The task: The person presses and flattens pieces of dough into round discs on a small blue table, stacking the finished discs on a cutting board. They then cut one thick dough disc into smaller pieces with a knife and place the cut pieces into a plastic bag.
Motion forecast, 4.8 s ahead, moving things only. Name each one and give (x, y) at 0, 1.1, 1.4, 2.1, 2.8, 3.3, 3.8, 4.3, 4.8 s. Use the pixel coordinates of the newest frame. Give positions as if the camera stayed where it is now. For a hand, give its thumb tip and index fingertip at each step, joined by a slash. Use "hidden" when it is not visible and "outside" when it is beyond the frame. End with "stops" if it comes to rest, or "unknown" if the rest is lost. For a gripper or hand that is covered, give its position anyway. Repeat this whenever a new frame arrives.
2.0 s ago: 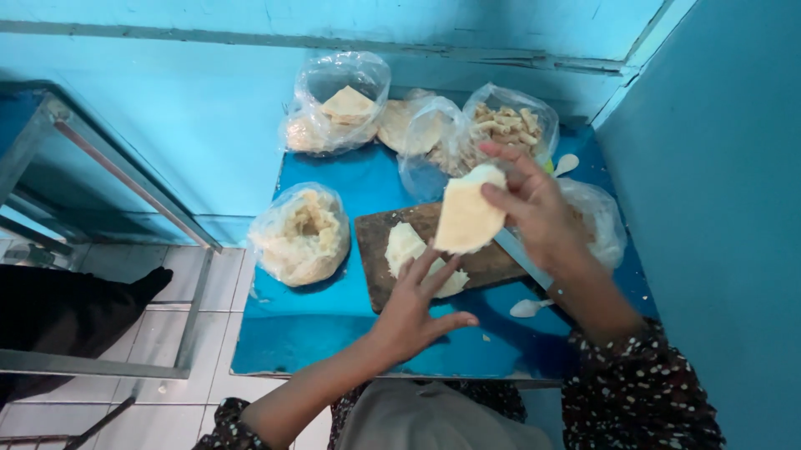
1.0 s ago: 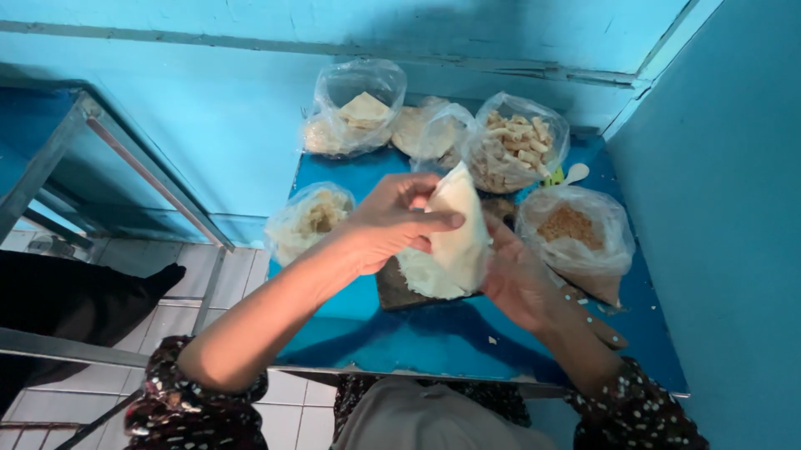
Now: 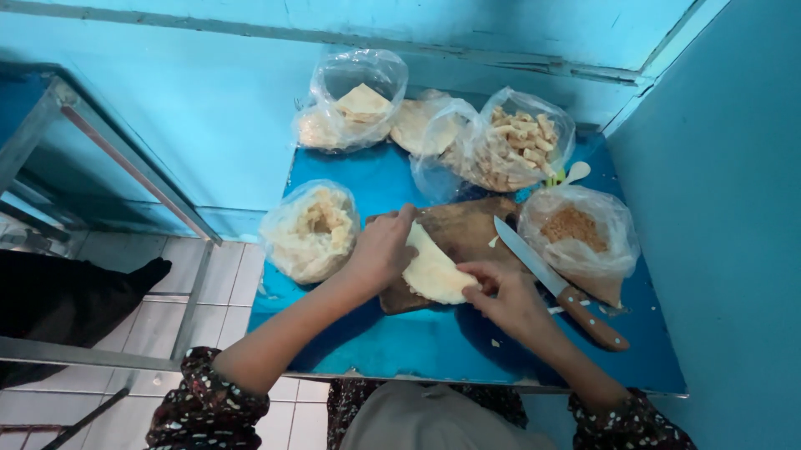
folded pale dough sheets: (434, 269) (452, 264) (443, 259) (449, 253) (461, 250) (457, 244) (454, 244) (449, 250) (447, 250)
knife with wooden handle: (559, 286) (559, 286) (559, 286) (559, 286) (559, 286) (560, 259) (563, 271) (499, 275) (483, 280)
left hand: (412, 251)/(413, 215) (426, 282)/(423, 255) (406, 263)/(401, 252) (416, 279)/(416, 251) (452, 291)/(450, 248) (450, 286)/(450, 265) (424, 248)/(425, 239) (416, 259)/(416, 252) (415, 260)/(413, 253)
right hand: (465, 289)/(460, 265) (476, 245)/(465, 211) (466, 232)/(459, 221) (475, 219)/(470, 210) (520, 269)/(516, 247) (576, 316)/(592, 281) (579, 332)/(593, 300) (527, 335)/(532, 298) (510, 344)/(511, 306)

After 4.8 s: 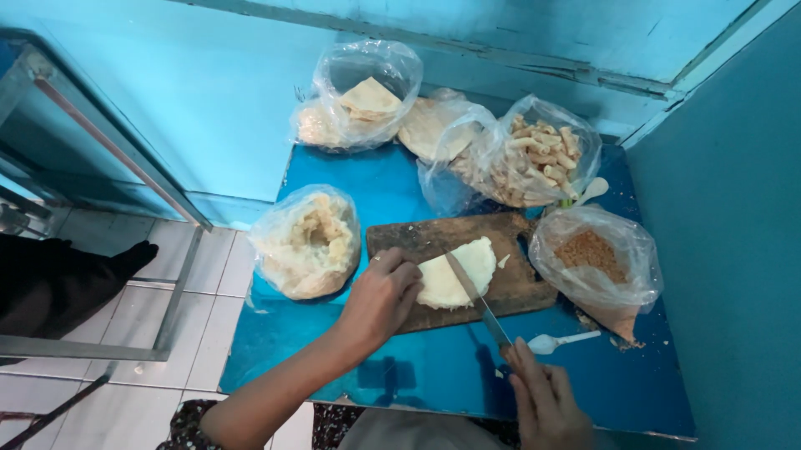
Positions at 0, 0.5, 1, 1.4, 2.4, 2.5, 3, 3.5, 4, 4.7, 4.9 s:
knife with wooden handle: (496, 328) (497, 328) (492, 331) (496, 334) (492, 328) (491, 329) (483, 322) (481, 313) (479, 308) (494, 337) (500, 358)
left hand: (416, 287)/(415, 279) (417, 287)/(414, 279) (417, 284)/(416, 269) (422, 273)/(458, 249) (454, 261)/(469, 261) (453, 259)/(471, 260) (443, 252)/(480, 257) stops
right hand: (515, 383)/(519, 342) (515, 382)/(519, 342) (508, 388)/(510, 343) (504, 390)/(511, 346) (507, 386)/(516, 343) (505, 386)/(514, 345) (490, 374)/(498, 332) (488, 364)/(497, 328) (486, 360)/(494, 322) (508, 395)/(514, 355) (526, 433)/(531, 392)

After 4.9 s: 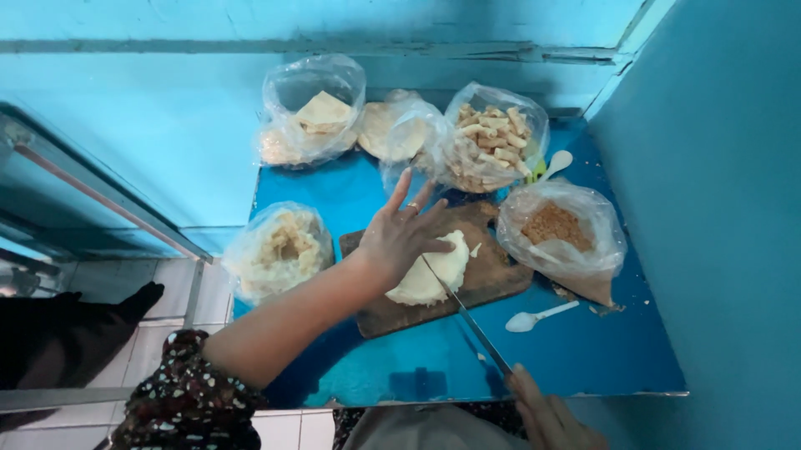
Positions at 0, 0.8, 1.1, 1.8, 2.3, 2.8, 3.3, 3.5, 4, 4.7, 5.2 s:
folded pale dough sheets: (428, 275) (428, 275) (427, 291) (383, 289) (390, 278) (379, 281) (377, 271) (378, 271) (329, 273) (476, 290) (514, 379)
pale dough wedge: hidden (446, 249) (446, 249) (440, 256) (460, 260) (340, 141) (285, 110) (287, 111) (294, 121) stops
knife with wooden handle: (486, 340) (647, 315) (619, 292) hidden hidden hidden hidden hidden hidden hidden (618, 309)
wooden cutting board: (433, 267) (433, 267) (433, 267) (433, 267) (433, 267) (433, 267) (433, 267) (433, 267) (433, 267) (417, 265) (409, 282)
left hand: (412, 249)/(450, 246) (400, 275)/(400, 244) (414, 287)/(413, 257) (395, 280)/(395, 234) (408, 268)/(399, 236) (396, 272)/(395, 242) (395, 265)/(391, 234) (395, 264)/(389, 232) (354, 261)/(333, 215) (415, 340)/(399, 278) (383, 346)/(383, 290)
right hand: (520, 410)/(518, 368) (654, 362)/(671, 330) (612, 337)/(631, 300) (449, 254)/(408, 225) (469, 265)/(476, 244) (352, 140)/(351, 127) (284, 112)/(283, 105) (285, 119)/(286, 97) (348, 253)/(311, 187) (493, 278)/(495, 257) (525, 391)/(524, 374)

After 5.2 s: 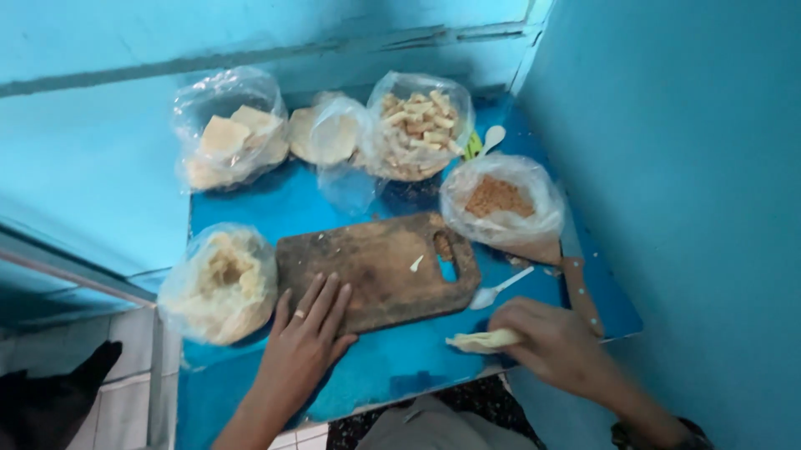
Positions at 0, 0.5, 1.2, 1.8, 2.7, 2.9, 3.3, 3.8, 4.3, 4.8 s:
folded pale dough sheets: (486, 340) (606, 320) (593, 320) (603, 291) (407, 296) (469, 227) (398, 209) (408, 202) (401, 207) (392, 213)
white plastic spoon: (497, 290) (529, 270) (612, 167) (551, 154) (491, 141) stops
wooden cutting board: (376, 274) (372, 277) (372, 277) (372, 277) (381, 272) (389, 284) (391, 303) (385, 302) stops
left hand: (357, 340)/(346, 284) (518, 300)/(510, 279) (571, 204)/(591, 165) (525, 133)/(532, 127) (364, 267)/(327, 224) (369, 284)/(327, 247) (370, 302)/(323, 262) (350, 302)/(326, 297) (350, 300)/(328, 293) (340, 294)/(327, 288)
right hand: (503, 352)/(498, 335) (611, 321)/(626, 306) (607, 316)/(609, 301) (611, 289)/(625, 280) (425, 282)/(429, 262) (468, 239)/(473, 217) (406, 209)/(400, 186) (413, 204)/(419, 194) (420, 184)/(416, 177) (407, 213)/(406, 200)

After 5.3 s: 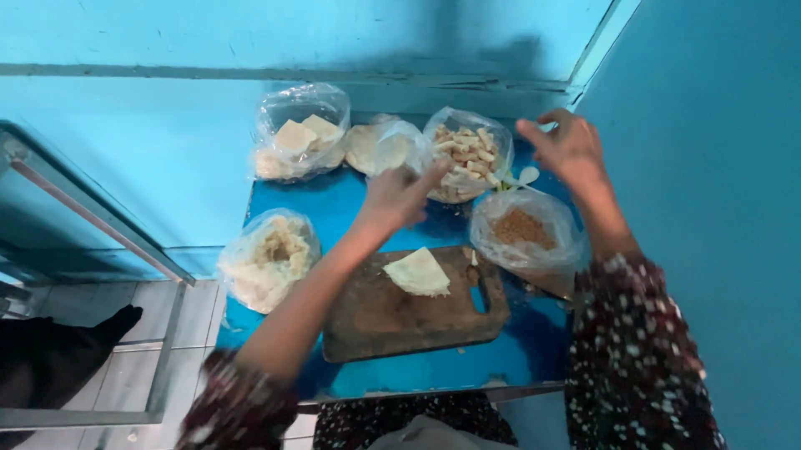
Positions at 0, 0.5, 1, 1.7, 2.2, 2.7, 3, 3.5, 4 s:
folded pale dough sheets: (418, 273) (418, 273) (418, 273) (415, 279) (422, 287) (411, 317) (404, 336) (391, 371) (370, 316)
wooden cutting board: (416, 304) (416, 304) (416, 304) (416, 304) (416, 304) (416, 304) (416, 304) (416, 304) (411, 273)
plastic bag of food sticks: (464, 154) (459, 143) (464, 117) (470, 129) (465, 127) (464, 126) (465, 127) stops
left hand: (439, 173)/(423, 201) (428, 106)/(417, 113) (437, 81)/(434, 106) (441, 98)/(439, 122) (425, 93)/(428, 109) (423, 92)/(430, 111) (426, 100)/(432, 118) (432, 105)/(436, 124) (429, 114)/(434, 133)
right hand: (517, 126)/(534, 127) (491, 86)/(496, 94) (503, 57)/(502, 64) (417, 274)/(395, 252) (421, 291)/(408, 261) (440, 205)/(438, 202) (471, 193)/(472, 190) (405, 372)/(391, 361) (385, 322)/(370, 302)

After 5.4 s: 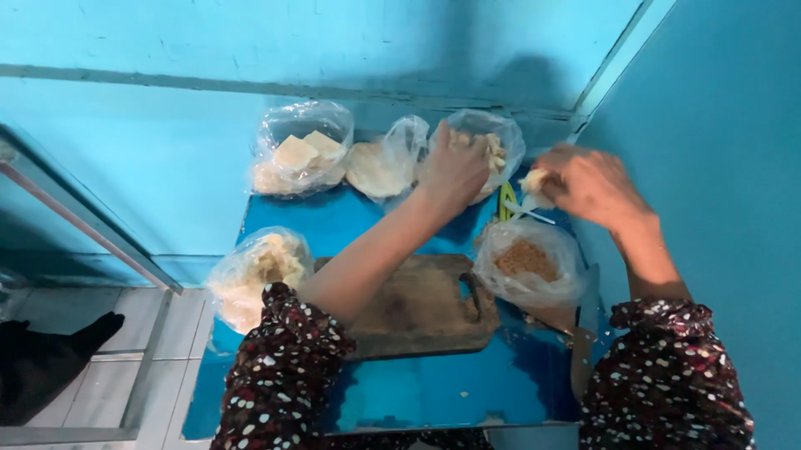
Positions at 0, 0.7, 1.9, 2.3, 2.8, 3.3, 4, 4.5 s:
folded pale dough sheets: (536, 184) (555, 170) (510, 279) (453, 257) (421, 278) (462, 379) (493, 340) (480, 382)
wooden cutting board: (407, 306) (407, 306) (407, 306) (407, 306) (403, 312) (396, 306) (391, 317) (391, 317)
left hand: (474, 172)/(478, 156) (471, 137)/(478, 139) (487, 119)/(496, 112) (380, 276)/(379, 252) (369, 381)/(345, 339) (362, 365)/(342, 326) (299, 361)/(302, 337) (267, 386)/(271, 365)
right hand: (544, 189)/(537, 170) (569, 173)/(564, 156) (522, 283)/(518, 256) (458, 269)/(456, 252) (426, 274)/(425, 253) (467, 389)/(463, 364) (495, 354)/(501, 327) (487, 373)/(485, 353)

